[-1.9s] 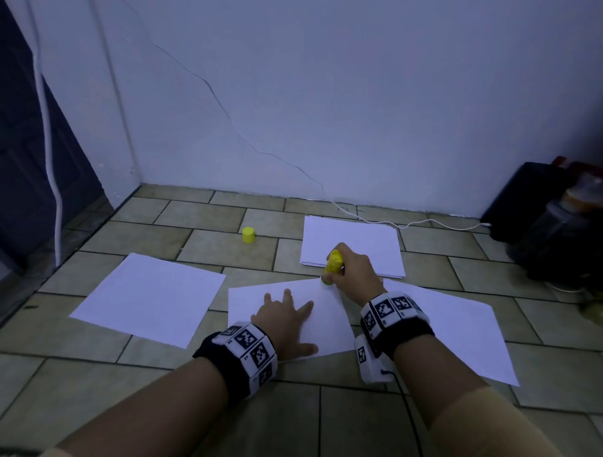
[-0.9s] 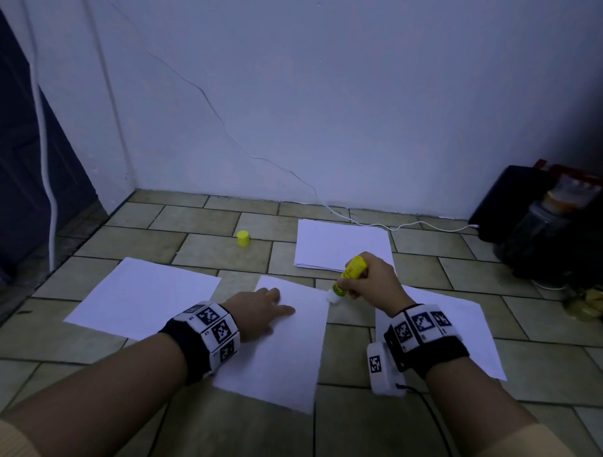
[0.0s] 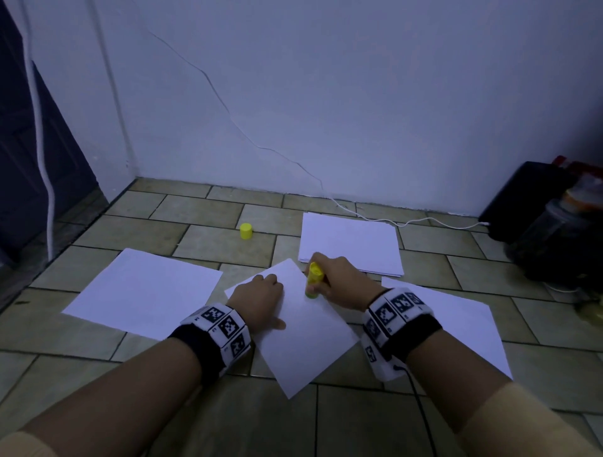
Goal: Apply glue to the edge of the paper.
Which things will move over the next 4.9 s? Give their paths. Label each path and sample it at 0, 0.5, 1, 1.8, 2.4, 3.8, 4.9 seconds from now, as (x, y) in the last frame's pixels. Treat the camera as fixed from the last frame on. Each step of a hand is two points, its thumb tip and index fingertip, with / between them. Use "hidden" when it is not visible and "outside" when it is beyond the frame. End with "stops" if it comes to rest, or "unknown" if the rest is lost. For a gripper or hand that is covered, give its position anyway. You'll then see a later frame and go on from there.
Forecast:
yellow glue stick: (314, 280) (356, 318) (339, 265) (338, 289) (332, 260) (373, 313) (265, 243)
white paper sheet: (291, 323) (293, 322) (280, 319) (284, 320) (304, 342) (299, 335) (302, 309)
left hand: (287, 322)/(276, 293) (285, 316)/(311, 300) (284, 322)/(285, 293) (285, 322)/(288, 282) (276, 317)/(290, 291) (265, 312)/(274, 282) (262, 331)/(262, 284)
right hand: (310, 285)/(310, 269) (352, 324)/(346, 310) (332, 263)/(336, 255) (332, 294)/(335, 277) (322, 260)/(330, 253) (366, 319)/(370, 307) (263, 251)/(270, 239)

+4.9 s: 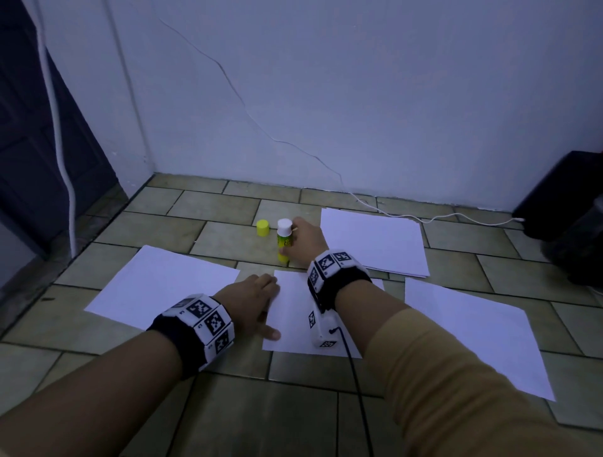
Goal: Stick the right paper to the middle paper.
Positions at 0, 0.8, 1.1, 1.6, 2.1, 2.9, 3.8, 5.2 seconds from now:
white paper sheet: (323, 314) (331, 323) stops
white paper sheet: (479, 335) (479, 335) (479, 335) (469, 338) (486, 292) (338, 316) stops
right hand: (281, 250)/(288, 237) (340, 260)/(352, 243) (401, 351)/(443, 298) (404, 360)/(427, 301) (494, 313)/(480, 302) (294, 304)/(322, 287) (293, 294)/(332, 289) (263, 310)/(316, 291)

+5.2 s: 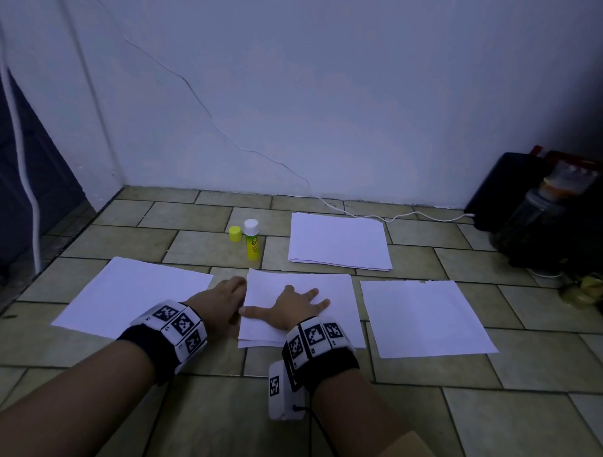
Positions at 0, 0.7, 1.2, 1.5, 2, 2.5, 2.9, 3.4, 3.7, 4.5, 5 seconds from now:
white paper sheet: (301, 306) (300, 311) (300, 310) (300, 311) (299, 310) (282, 327) (280, 339) (284, 336) (288, 339) (291, 322) (289, 322)
left hand: (247, 327)/(252, 282) (229, 298)/(250, 271) (246, 339)/(254, 277) (245, 340)/(253, 277) (242, 342)/(252, 278) (264, 317)/(272, 298) (251, 339)/(255, 285) (251, 344)/(253, 279) (254, 323)/(246, 289) (250, 349)/(243, 286) (250, 343)/(239, 288)
right hand: (236, 311)/(289, 291) (278, 309)/(275, 301) (279, 309)/(275, 298) (237, 326)/(254, 281) (317, 326)/(339, 271) (303, 317)/(301, 297) (258, 336)/(259, 288) (284, 306)/(290, 280) (296, 317)/(311, 283) (271, 317)/(265, 288) (312, 323)/(329, 285)

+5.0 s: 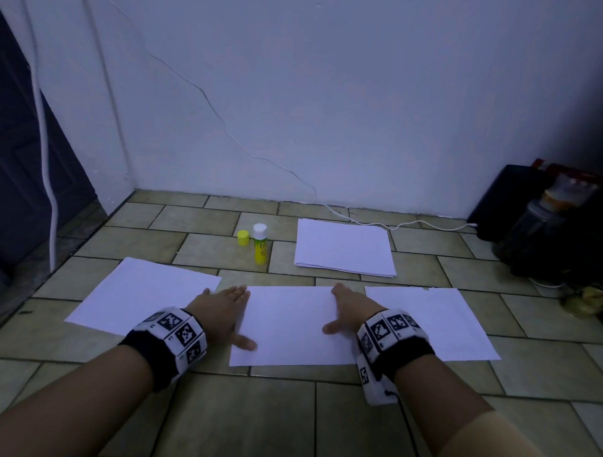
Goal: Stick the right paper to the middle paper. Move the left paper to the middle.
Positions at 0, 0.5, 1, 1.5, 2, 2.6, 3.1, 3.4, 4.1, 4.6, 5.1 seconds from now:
white paper sheet: (295, 324) (297, 354) (303, 341) (306, 343) (302, 312) (303, 309) (324, 293) (356, 247) (343, 246) stops
left hand: (257, 344)/(247, 290) (276, 319)/(272, 314) (279, 339)/(259, 283) (268, 316)/(280, 286) (272, 330)/(260, 291) (274, 330)/(256, 280) (273, 322)/(255, 276) (276, 319)/(255, 275) (283, 327)/(256, 277) (274, 319)/(257, 275) (273, 327)/(256, 281)
right hand: (318, 326)/(334, 290) (293, 320)/(301, 298) (289, 314)/(282, 287) (311, 309)/(303, 293) (316, 336)/(321, 283) (322, 328)/(341, 259) (359, 308)/(350, 288) (390, 265)/(385, 244) (370, 265)/(368, 248) (362, 259)/(374, 241) (355, 360)/(387, 295)

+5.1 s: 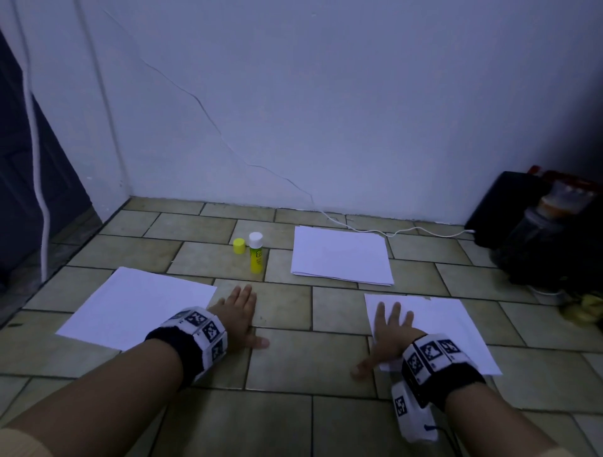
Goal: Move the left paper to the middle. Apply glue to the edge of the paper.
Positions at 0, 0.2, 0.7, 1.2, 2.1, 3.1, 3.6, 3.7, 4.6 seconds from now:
yellow glue stick: (255, 253) (255, 253) (255, 253) (255, 253) (255, 253) (316, 270) (306, 270) (305, 270) (336, 290)
white paper sheet: (139, 309) (139, 309) (138, 313) (238, 319) (264, 324) (268, 326) (271, 328) (272, 328) (273, 346)
left hand: (270, 338)/(252, 290) (249, 329)/(243, 286) (171, 345)/(167, 294) (269, 340)/(261, 311) (263, 350)/(284, 312) (276, 352)/(286, 311) (289, 347)/(287, 307) (289, 347)/(288, 306) (261, 340)/(267, 313)
right hand: (353, 372)/(385, 304) (354, 376)/(386, 304) (352, 375)/(386, 304) (354, 372)/(384, 300) (292, 263)/(300, 253) (312, 273)/(314, 265) (305, 282)/(309, 273) (303, 280)/(308, 272) (331, 298)/(338, 285)

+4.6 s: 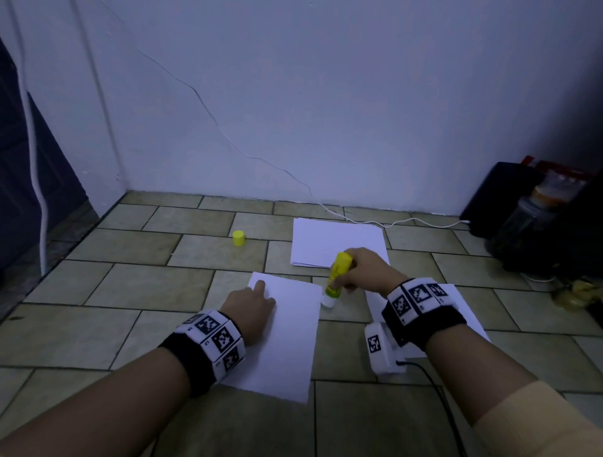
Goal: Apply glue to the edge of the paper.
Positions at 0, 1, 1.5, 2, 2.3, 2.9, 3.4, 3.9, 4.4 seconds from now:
yellow glue stick: (336, 279) (274, 269) (328, 305) (325, 268) (297, 260) (329, 294) (329, 264) (304, 261) (271, 259)
white paper sheet: (275, 335) (271, 327) (271, 326) (275, 328) (275, 331) (276, 328) (276, 341) (288, 340) (298, 326)
left hand: (263, 328)/(268, 302) (260, 320)/(258, 305) (265, 320)/(280, 294) (269, 321)/(281, 299) (268, 321)/(277, 303) (272, 321)/(277, 299) (274, 320)/(286, 296) (260, 308)/(267, 292) (271, 314)/(263, 291)
right hand: (331, 287)/(338, 274) (277, 272)/(275, 264) (327, 313)/(323, 297) (323, 274)/(325, 262) (296, 267)/(297, 255) (331, 298)/(324, 285) (326, 270)/(329, 256) (300, 264)/(304, 254) (270, 265)/(274, 255)

